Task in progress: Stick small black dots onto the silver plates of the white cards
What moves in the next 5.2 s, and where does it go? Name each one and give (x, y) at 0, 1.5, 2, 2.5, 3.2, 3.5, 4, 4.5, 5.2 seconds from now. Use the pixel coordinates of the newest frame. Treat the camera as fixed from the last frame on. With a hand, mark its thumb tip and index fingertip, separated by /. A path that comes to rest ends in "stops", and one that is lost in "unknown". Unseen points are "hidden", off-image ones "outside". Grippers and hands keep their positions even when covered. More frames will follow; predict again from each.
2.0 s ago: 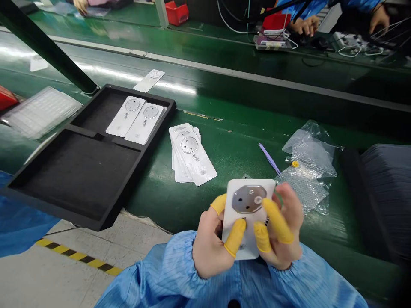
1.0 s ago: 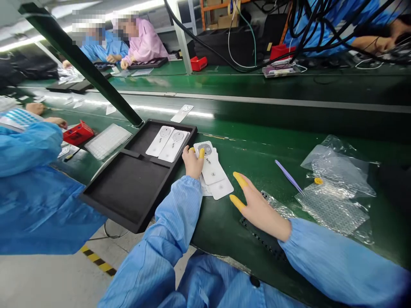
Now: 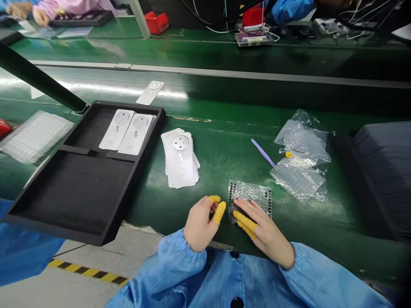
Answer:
white card with silver plate: (150, 92) (150, 92) (166, 113) (186, 139) (249, 207) (249, 203) (241, 198) (229, 198) (216, 199)
clear sheet of black dots: (250, 202) hidden hidden (264, 186) (264, 186) (264, 186) (264, 186) (264, 186) (249, 190)
left hand: (226, 208)/(224, 203) (177, 114)/(176, 112) unknown

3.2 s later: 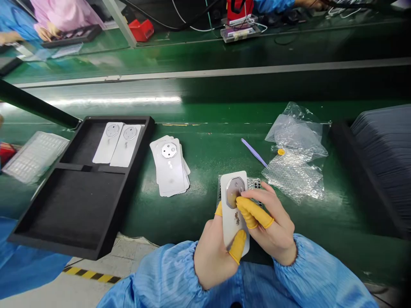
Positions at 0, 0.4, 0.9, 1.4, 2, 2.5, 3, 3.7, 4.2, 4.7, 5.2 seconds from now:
white card with silver plate: (234, 214) (234, 210) (226, 204) (216, 205) (205, 205) (219, 208) (219, 208) (213, 226) (225, 225) (225, 233) (224, 233)
clear sheet of black dots: (250, 190) (250, 190) (250, 190) (250, 190) (237, 194) (235, 196) (239, 196) (201, 196) stops
left hand: (245, 235)/(243, 207) (245, 235)/(251, 225) (241, 231)/(244, 211) unknown
right hand: (246, 208)/(240, 203) (244, 221)/(238, 204) (237, 220)/(230, 197) (236, 223)/(227, 198) (251, 205)/(239, 197) (237, 217)/(228, 213) (234, 207)/(229, 204) (245, 201)/(240, 197) (236, 223)/(216, 209) (233, 227)/(223, 203) (238, 223)/(247, 189)

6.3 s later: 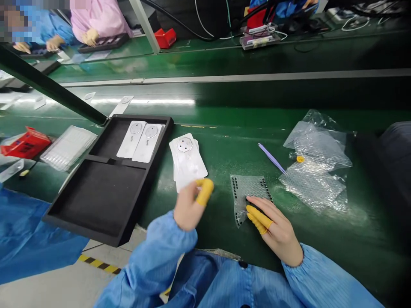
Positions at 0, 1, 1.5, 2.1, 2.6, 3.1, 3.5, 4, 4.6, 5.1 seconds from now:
white card with silver plate: (131, 139) (131, 139) (130, 135) (194, 191) (248, 217) (242, 212) (201, 198) (239, 216) stops
clear sheet of black dots: (250, 198) (254, 203) (259, 200) (266, 197) (266, 197) (266, 197) (253, 207) (256, 204) (263, 206) (262, 206)
left hand: (210, 181)/(209, 181) (238, 221)/(251, 217) (132, 127)/(126, 123) (191, 184)/(186, 174) (250, 230)/(246, 223) (249, 233)/(244, 234) (205, 199)/(206, 189) (240, 215)/(242, 215) (245, 221)/(248, 213) (243, 214)/(246, 210)

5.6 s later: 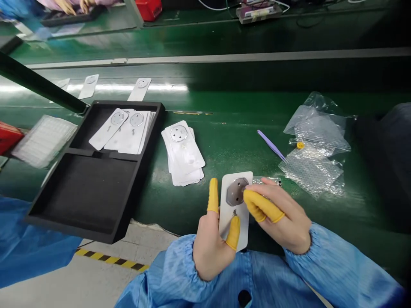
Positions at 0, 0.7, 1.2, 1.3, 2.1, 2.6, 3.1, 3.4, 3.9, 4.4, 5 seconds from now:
white card with silver plate: (235, 210) (248, 211) (250, 210) (249, 213) (246, 217) (251, 220) (242, 216) (183, 151) (190, 153) stops
clear sheet of black dots: (263, 184) (263, 184) (263, 184) (263, 184) (263, 184) (262, 191) (261, 196) (261, 199) (265, 194) (260, 198) (254, 201)
left hand: (237, 221)/(225, 189) (251, 226)/(252, 198) (251, 229)/(249, 232) (254, 230)/(251, 228) (249, 231)/(248, 231) (249, 208)/(249, 189) (238, 193)/(237, 186) (175, 137)/(171, 135) (194, 158)/(187, 145) (248, 206)/(251, 202) (208, 152)/(208, 147)
right hand: (253, 203)/(249, 194) (269, 215)/(254, 197) (266, 214)/(254, 198) (260, 215)/(248, 199) (258, 221)/(243, 205) (257, 204)/(265, 173) (256, 208)/(262, 178) (256, 213)/(248, 201) (264, 215)/(255, 205) (257, 208)/(248, 198) (263, 192)/(250, 183)

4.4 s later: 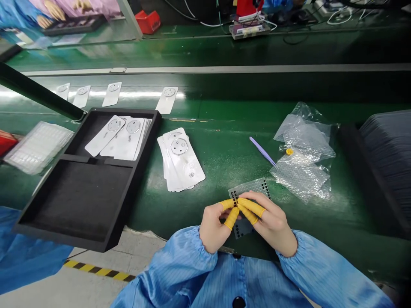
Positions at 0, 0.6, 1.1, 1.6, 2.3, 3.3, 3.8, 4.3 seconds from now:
white card with silver plate: (167, 100) (167, 100) (168, 88) (214, 170) (238, 213) (252, 224) (253, 224) (254, 221)
left hand: (240, 211)/(243, 206) (201, 159)/(201, 153) (176, 78)/(171, 75) (225, 168)/(215, 152) (254, 231)/(245, 200) (264, 251)/(260, 219) (273, 260)/(270, 229) (269, 238)/(260, 198)
right hand: (248, 212)/(239, 202) (254, 196)/(242, 188) unknown

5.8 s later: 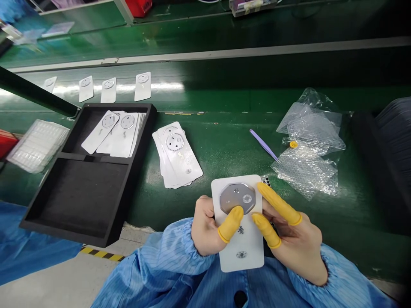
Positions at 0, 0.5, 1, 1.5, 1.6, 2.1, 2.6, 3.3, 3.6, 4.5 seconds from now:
white card with silver plate: (240, 223) (234, 220) (224, 215) (218, 199) (216, 201) (216, 198) (218, 198) (220, 198) (214, 200) (216, 197)
purple tweezers: (264, 145) (264, 145) (264, 145) (263, 147) (262, 143) (227, 188) (235, 192) (231, 190) (223, 187) (222, 199)
left hand: (245, 216)/(240, 231) (241, 210)/(241, 222) (230, 204)/(230, 214) (221, 192)/(205, 168) (219, 193)/(203, 168) (213, 209)/(210, 216) (214, 212)/(216, 202) (217, 207)/(213, 206) (212, 209)/(211, 196) (208, 213)/(212, 202)
right hand: (254, 219)/(258, 200) (248, 213)/(251, 191) (240, 212)/(239, 187) (264, 151)/(263, 142) (262, 145)/(261, 140) (253, 206)/(234, 196) (247, 202)/(234, 203) (246, 198)/(231, 200) (244, 205)/(227, 194) (239, 223)/(223, 204)

